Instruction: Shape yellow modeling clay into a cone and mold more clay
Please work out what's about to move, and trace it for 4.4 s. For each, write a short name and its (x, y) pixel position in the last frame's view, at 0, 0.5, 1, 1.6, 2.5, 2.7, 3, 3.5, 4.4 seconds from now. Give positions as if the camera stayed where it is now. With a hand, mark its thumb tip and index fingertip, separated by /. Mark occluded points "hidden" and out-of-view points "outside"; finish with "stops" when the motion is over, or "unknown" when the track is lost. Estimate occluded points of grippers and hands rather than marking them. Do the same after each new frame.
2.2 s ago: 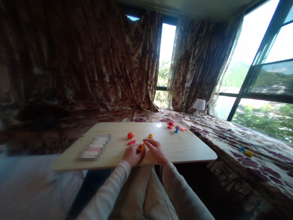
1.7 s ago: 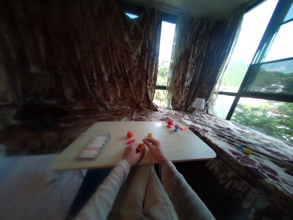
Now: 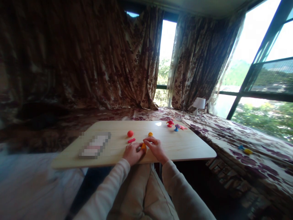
right hand: (144, 141)/(143, 141) (145, 140)/(142, 141) (145, 140)/(143, 140) (145, 140)/(144, 142) (146, 138)/(145, 143) (149, 136)/(146, 138) (150, 135)/(147, 137) (145, 139)/(145, 139) (146, 138)/(145, 142)

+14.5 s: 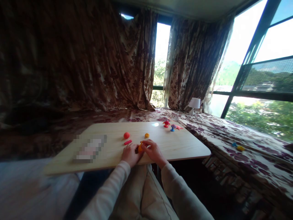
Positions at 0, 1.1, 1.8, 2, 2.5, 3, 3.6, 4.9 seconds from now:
left hand: (142, 150)/(141, 148) (141, 147)/(141, 144) (140, 149)/(140, 143) (142, 149)/(141, 144) (139, 148)/(139, 142) (140, 149)/(140, 142) (140, 149)/(140, 143) (141, 149)/(141, 147)

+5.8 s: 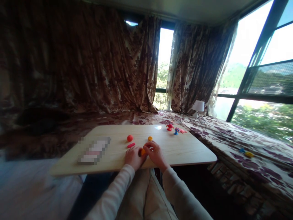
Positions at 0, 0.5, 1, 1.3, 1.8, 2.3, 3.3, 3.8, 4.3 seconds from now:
yellow clay cone: (143, 152) (144, 151) (144, 151) (144, 151) (144, 150) (141, 149) (140, 142) (144, 144) (144, 148)
left hand: (145, 153)/(143, 153) (146, 153)/(143, 154) (145, 154)/(142, 148) (123, 143)/(125, 143) (144, 151)/(145, 145) (145, 151)/(143, 147) (139, 139)/(139, 138) (145, 143)/(144, 141) (148, 151)/(149, 148)
right hand: (145, 147)/(144, 148) (146, 143)/(144, 146) (151, 139)/(147, 142) (151, 140)/(147, 142) (152, 144)/(149, 142) (149, 147)/(146, 146) (149, 144)/(147, 143) (143, 148)/(146, 147) (145, 148)/(143, 146)

